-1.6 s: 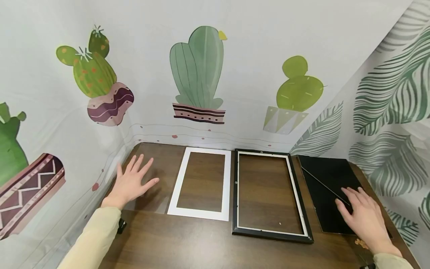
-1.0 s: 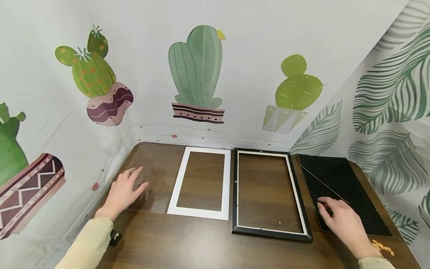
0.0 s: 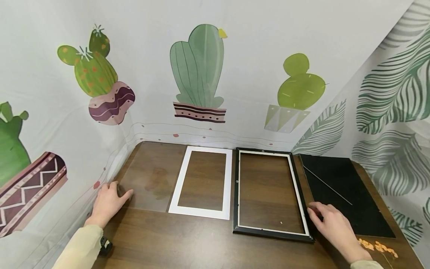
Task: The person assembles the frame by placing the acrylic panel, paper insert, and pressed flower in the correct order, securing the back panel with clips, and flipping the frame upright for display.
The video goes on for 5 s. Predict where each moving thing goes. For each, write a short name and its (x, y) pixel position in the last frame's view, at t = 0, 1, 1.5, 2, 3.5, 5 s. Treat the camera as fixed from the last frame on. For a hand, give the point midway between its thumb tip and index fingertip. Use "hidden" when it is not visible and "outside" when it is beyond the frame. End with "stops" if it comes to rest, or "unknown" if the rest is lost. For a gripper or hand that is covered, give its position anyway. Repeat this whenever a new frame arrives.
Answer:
clear acrylic panel: (153, 173) (152, 173) (153, 173) (153, 173) (146, 173) (162, 175)
left hand: (124, 188) (124, 196) (123, 197) (123, 197) (110, 193) (123, 189)
right hand: (310, 211) (307, 210) (307, 212) (308, 212) (317, 208) (304, 196)

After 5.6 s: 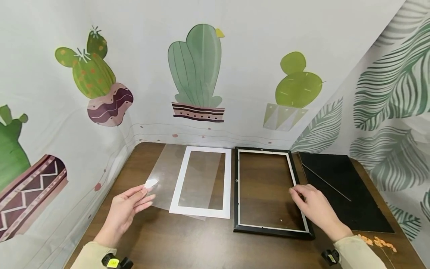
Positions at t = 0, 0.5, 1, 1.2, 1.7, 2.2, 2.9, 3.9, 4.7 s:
clear acrylic panel: (185, 178) (203, 179) (217, 183) (225, 186) (240, 190) (252, 188) (265, 187) (269, 187) (269, 188)
left hand: (147, 189) (167, 186) (182, 191) (187, 194) (201, 193) (215, 193) (232, 205) (237, 188) (238, 187)
right hand: (291, 193) (284, 193) (273, 197) (270, 197) (274, 192) (282, 188) (294, 189) (301, 190) (299, 188)

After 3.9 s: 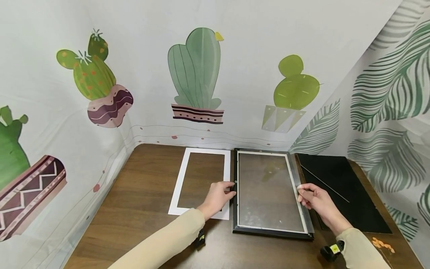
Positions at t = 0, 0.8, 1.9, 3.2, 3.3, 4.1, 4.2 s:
left hand: (236, 189) (237, 188) (240, 191) (244, 197) (243, 197) (245, 203) (244, 203)
right hand: (300, 191) (298, 189) (296, 190) (295, 194) (294, 194) (293, 197) (293, 197)

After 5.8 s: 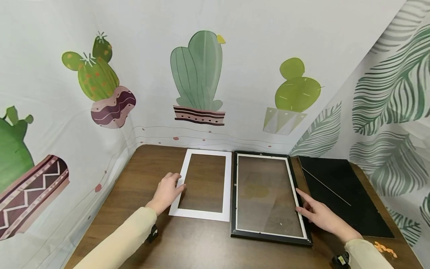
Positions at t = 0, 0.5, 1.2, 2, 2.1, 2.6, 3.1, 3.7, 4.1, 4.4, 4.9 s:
white paper mat insert: (203, 183) (203, 183) (201, 183) (198, 183) (198, 183) (197, 183) (197, 183) (196, 183) (197, 180) (204, 180) (223, 180)
left hand: (184, 183) (179, 189) (177, 191) (173, 191) (173, 189) (174, 190) (173, 187) (171, 185) (171, 185) (177, 185) (196, 184)

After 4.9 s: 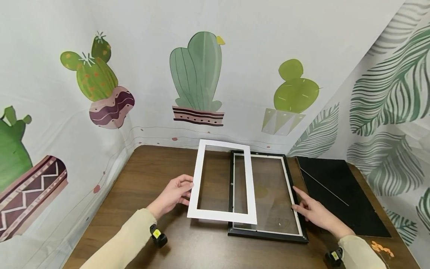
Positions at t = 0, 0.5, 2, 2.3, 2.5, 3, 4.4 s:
white paper mat insert: (222, 180) (242, 188) (260, 191) stops
left hand: (195, 184) (214, 190) (233, 193) stops

